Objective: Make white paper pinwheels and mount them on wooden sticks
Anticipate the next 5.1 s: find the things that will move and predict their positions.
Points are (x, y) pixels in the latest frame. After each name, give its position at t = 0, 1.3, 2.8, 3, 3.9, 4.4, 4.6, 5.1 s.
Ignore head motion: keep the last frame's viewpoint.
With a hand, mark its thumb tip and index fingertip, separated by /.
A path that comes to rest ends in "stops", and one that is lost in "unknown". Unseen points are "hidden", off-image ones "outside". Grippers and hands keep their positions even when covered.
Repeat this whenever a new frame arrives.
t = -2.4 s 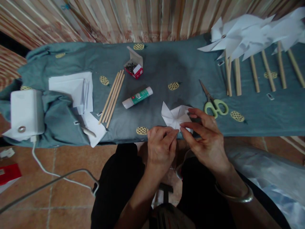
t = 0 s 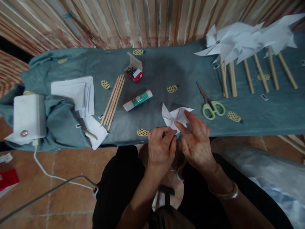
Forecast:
left hand: (173, 136)/(177, 132) (170, 140)/(152, 120) (164, 141)/(162, 127) stops
right hand: (183, 134)/(174, 121) (184, 126)/(187, 115) (184, 132)/(173, 120) (187, 132)/(176, 118) (185, 132)/(173, 119) (192, 132)/(178, 120) (190, 133)/(178, 122) (181, 133)/(172, 123)

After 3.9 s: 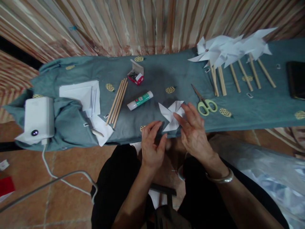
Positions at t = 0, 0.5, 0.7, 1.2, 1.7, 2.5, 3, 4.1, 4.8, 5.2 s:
white paper pinwheel: (172, 114) (174, 116) (174, 116) (173, 117) (175, 118) (172, 116) (160, 119) (115, 121) (112, 120) (111, 119)
left hand: (166, 134)/(164, 123) (167, 134)/(165, 123) (166, 134)/(165, 123) (166, 133)/(164, 122) (167, 134)/(165, 123) (172, 130)/(166, 122) (165, 122)/(159, 116) (111, 121)/(118, 118) (106, 121)/(117, 118) (108, 119)/(116, 116)
right hand: (183, 127)/(172, 116) (189, 126)/(177, 116) (188, 127)/(177, 118) (180, 128)/(172, 119) (189, 124)/(183, 113) (188, 117)/(191, 102) (182, 119)/(183, 99) (132, 76)/(134, 79) (132, 76)/(131, 78) (139, 78)/(138, 79)

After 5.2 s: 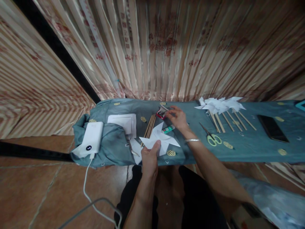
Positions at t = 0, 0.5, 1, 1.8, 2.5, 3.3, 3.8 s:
white paper pinwheel: (159, 140) (164, 139) (168, 137) (175, 139) (175, 139) (180, 141) (184, 142)
left hand: (161, 139)/(159, 138) (168, 140)/(163, 136) (172, 138)/(166, 135) (179, 141)/(172, 137) (180, 141)/(173, 137) (185, 142)/(178, 140) (188, 144)/(182, 142)
right hand: (168, 115)/(166, 115) (190, 139)/(186, 136) (184, 137)/(181, 136) (192, 140)/(189, 139) (194, 141)/(190, 140) (195, 141)/(191, 141) (204, 146)/(203, 144)

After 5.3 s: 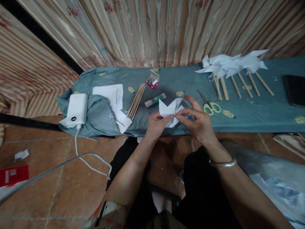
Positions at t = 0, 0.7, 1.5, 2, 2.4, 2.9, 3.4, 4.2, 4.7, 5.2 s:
white paper pinwheel: (172, 113) (173, 113) (173, 114) (175, 114) (174, 113) (175, 113) (175, 114) (173, 114) (173, 113) (181, 111)
small metal thumbtack: (174, 115) (175, 115) (174, 114) (175, 115) (175, 114) (176, 114) (175, 115) (173, 115) (173, 113) (182, 112)
left hand: (176, 116)/(173, 114) (177, 116)/(174, 115) (178, 115)/(173, 114) (178, 115)/(175, 116) (178, 114)/(173, 115) (179, 114)/(174, 113) (178, 114)/(174, 113) (176, 115)/(172, 113) (165, 111)/(164, 110) (145, 111)/(146, 107)
right hand: (176, 117)/(176, 116) (177, 116)/(177, 116) (175, 116)/(184, 104) (176, 116)/(182, 103) (176, 115)/(182, 104) (176, 116)/(182, 104) (176, 114)/(181, 105) (174, 114)/(177, 107) (173, 114)/(176, 107) (182, 113)/(185, 105)

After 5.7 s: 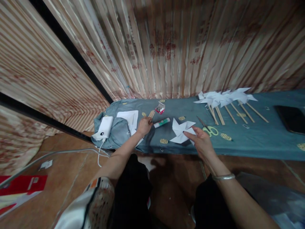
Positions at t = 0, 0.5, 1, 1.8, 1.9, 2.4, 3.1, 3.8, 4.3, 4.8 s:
white paper pinwheel: (183, 132) (185, 132) (184, 133) (182, 134) (181, 135) (181, 143) (185, 138) (185, 138) (185, 143) (184, 139)
wooden stick: (150, 120) (150, 119) (149, 121) (151, 116) (156, 115) (171, 141) (175, 133) (178, 133) stops
small metal thumbtack: (183, 132) (185, 132) (184, 133) (182, 134) (182, 135) (182, 143) hidden hidden hidden hidden
left hand: (151, 124)/(153, 121) (150, 121)/(151, 120) (150, 121)/(151, 120) (152, 118)/(154, 116) (156, 118)/(159, 116) (176, 137)/(177, 136) (178, 138)/(180, 141) (178, 141)/(179, 144) stops
right hand: (183, 132)/(186, 127) (185, 133)/(189, 127) (184, 134)/(187, 128) (182, 134)/(185, 129) (182, 135)/(185, 130) (182, 143)/(185, 138) (189, 142)/(189, 137) (193, 144)/(187, 135) (197, 150)/(187, 140) (193, 141)/(189, 135)

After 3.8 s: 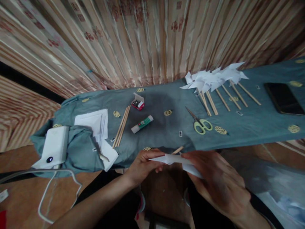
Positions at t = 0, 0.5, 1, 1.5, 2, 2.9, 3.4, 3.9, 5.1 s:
white paper pinwheel: (177, 162) (179, 168) (178, 167) (179, 166) (181, 164) (181, 145) (176, 148) (168, 151) (166, 147)
wooden stick: (167, 158) (166, 162) (167, 163) (168, 162) (168, 161) (159, 169) (155, 180) (164, 188) (165, 182)
small metal thumbtack: hidden hidden hidden hidden hidden (182, 146) (177, 149) (169, 149) (167, 145)
left hand: (168, 164)/(168, 162) (169, 162)/(170, 165) (168, 162)/(170, 164) (168, 163)/(170, 166) (167, 162)/(169, 167) (172, 158)/(171, 164) (170, 164)/(171, 159) (170, 172)/(170, 165) (168, 165)/(169, 162)
right hand: (191, 169)/(181, 159) (197, 178)/(183, 167) (192, 171)/(185, 159) (194, 171)/(188, 158) (195, 167)/(187, 156) (184, 147)/(185, 140) (179, 151)/(179, 141) (169, 151)/(169, 144) (169, 146)/(166, 142)

